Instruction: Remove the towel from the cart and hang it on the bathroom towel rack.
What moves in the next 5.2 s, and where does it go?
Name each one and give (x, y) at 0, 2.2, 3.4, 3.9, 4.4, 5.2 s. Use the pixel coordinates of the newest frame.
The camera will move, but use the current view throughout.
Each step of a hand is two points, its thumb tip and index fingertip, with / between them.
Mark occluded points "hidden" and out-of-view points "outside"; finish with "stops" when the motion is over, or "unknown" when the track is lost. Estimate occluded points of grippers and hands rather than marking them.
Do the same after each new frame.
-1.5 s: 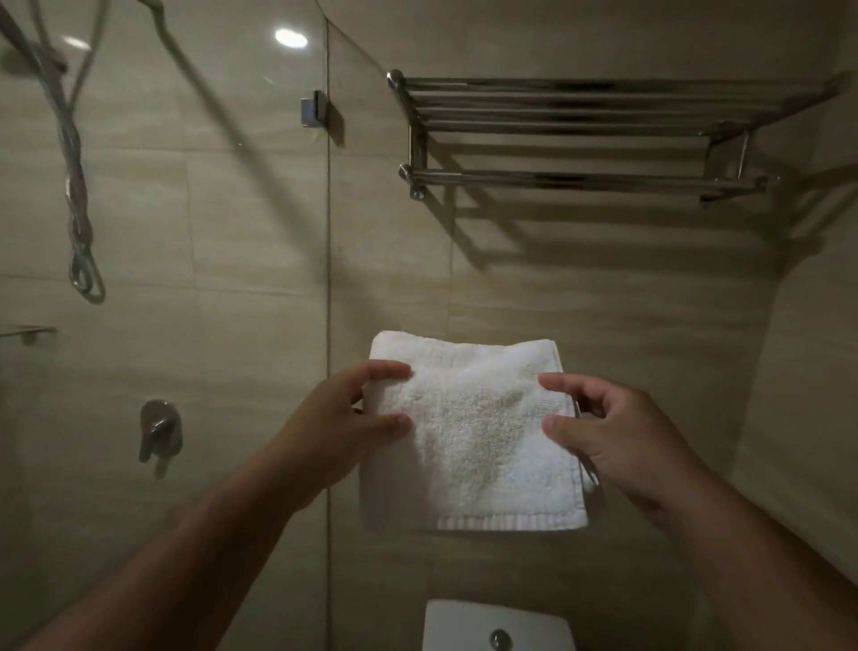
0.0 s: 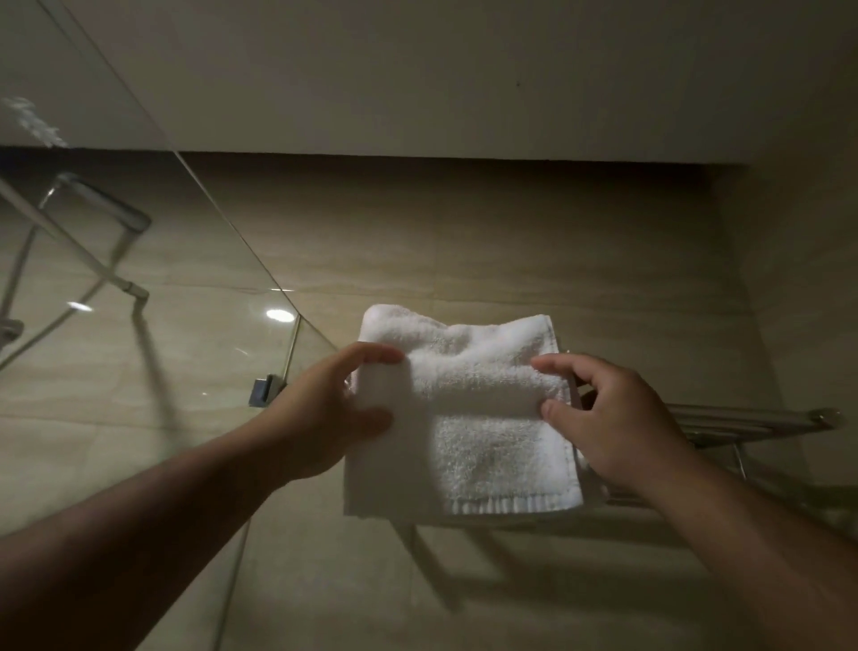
folded white towel: (463, 413) (455, 375) (463, 382) (465, 379) (455, 387) (455, 387)
left hand: (391, 420)/(404, 358) (398, 355)/(394, 371) (427, 370)/(418, 368) (445, 385)/(422, 376) (465, 465)/(419, 406) outside/(469, 588)
right hand: (539, 401)/(529, 359) (501, 380)/(500, 392) (511, 369)/(513, 385) (512, 387)/(520, 379) (576, 454)/(581, 428) outside/(758, 631)

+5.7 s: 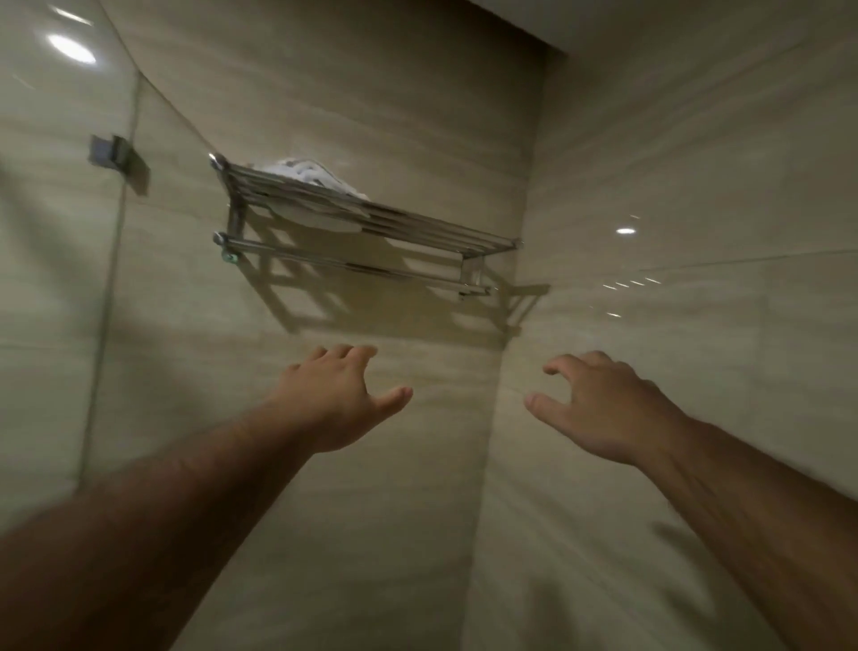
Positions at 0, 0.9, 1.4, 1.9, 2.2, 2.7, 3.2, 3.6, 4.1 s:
left hand: (415, 386)/(376, 342) outside unknown

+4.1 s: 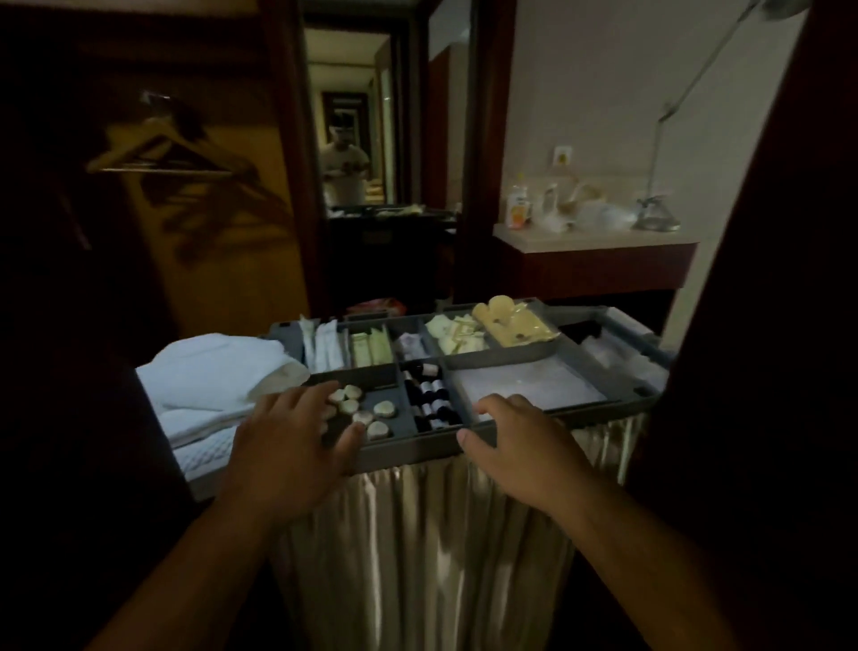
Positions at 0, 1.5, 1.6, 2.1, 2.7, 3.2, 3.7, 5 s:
folded white towel with red logo: (221, 373) (221, 373) (221, 373) (235, 386) (248, 368) (260, 370) (267, 416) outside
left hand: (367, 426)/(339, 384) (240, 367)/(218, 377) (230, 366)/(210, 376) (212, 383)/(168, 399) (222, 358)/(205, 365) (257, 359)/(218, 349) (229, 407)/(209, 406) unknown
right hand: (459, 426)/(473, 402) (281, 345)/(281, 343) (262, 341)/(262, 342) (236, 353)/(257, 339) (255, 333)/(266, 336) (262, 332)/(255, 342) (268, 375)/(257, 380) outside

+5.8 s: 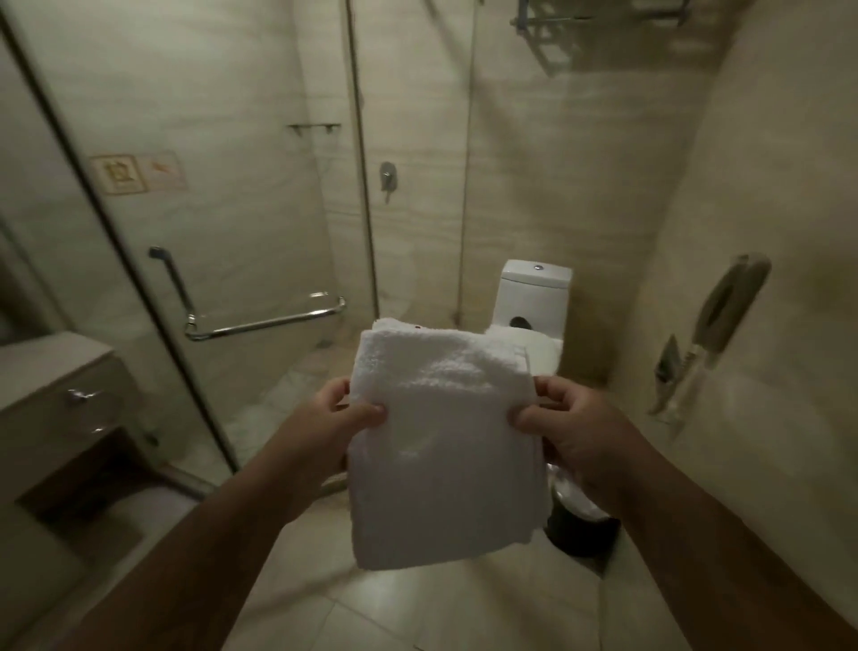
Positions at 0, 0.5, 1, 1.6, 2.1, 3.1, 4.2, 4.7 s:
folded white towel with red logo: (446, 443) (379, 369) (419, 270) (409, 216) (445, 206) (535, 166) (561, 116) (565, 50)
left hand: (383, 409)/(384, 382) (322, 356)/(316, 330) (375, 251)/(377, 238) (379, 194)/(383, 187) (421, 186)/(423, 180) (515, 152)/(517, 148) (544, 107)/(544, 102) (546, 41)/(546, 33)
right hand: (507, 417)/(506, 387) (420, 334)/(423, 324) (465, 254)/(461, 238) (449, 199)/(445, 191) (475, 194)/(475, 190) (559, 155)/(562, 149) (580, 108)/(584, 101) (584, 37)/(586, 29)

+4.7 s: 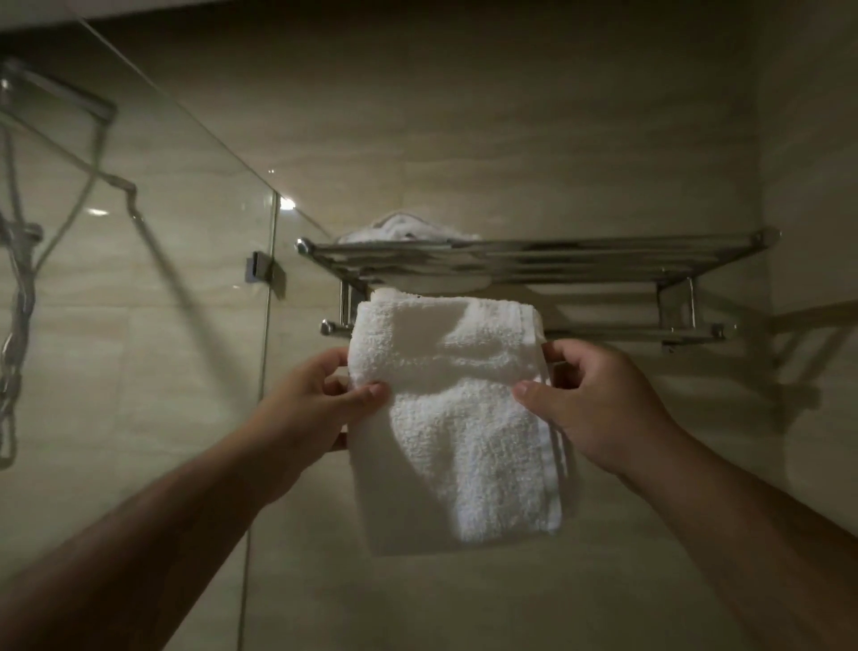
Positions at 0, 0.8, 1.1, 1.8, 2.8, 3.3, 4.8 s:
folded white towel with red logo: (456, 420) (419, 211) (423, 225) (415, 212) (411, 212) (409, 223) (400, 225)
left hand: (384, 391)/(385, 364) (375, 186)/(362, 178) (390, 213)/(363, 194) (379, 190)/(390, 197) (377, 182)/(388, 205) (378, 188)/(373, 228) (438, 396)/(436, 372)
right hand: (513, 384)/(513, 364) (463, 188)/(463, 185) (458, 205)/(460, 208) (458, 180)/(456, 176) (445, 176)/(446, 198) (447, 199)/(453, 234) (547, 412)/(579, 391)

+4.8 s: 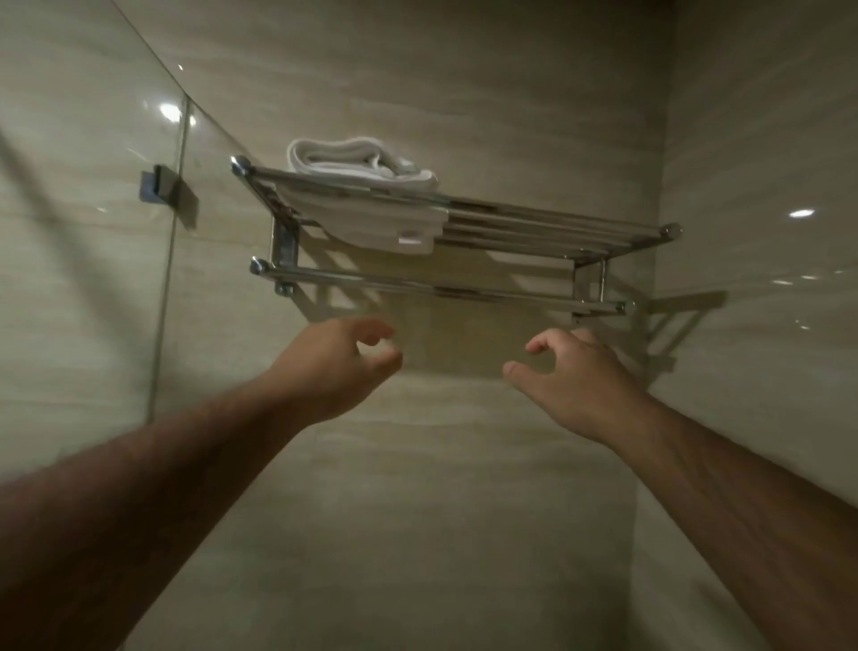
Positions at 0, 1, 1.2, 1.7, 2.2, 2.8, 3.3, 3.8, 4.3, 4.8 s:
left hand: (403, 344)/(397, 321) (520, 491)/(494, 449) (544, 496)/(516, 450) (664, 628)/(617, 547) unknown
right hand: (503, 364)/(527, 348) (644, 530)/(648, 498) (690, 541)/(697, 508) outside unknown

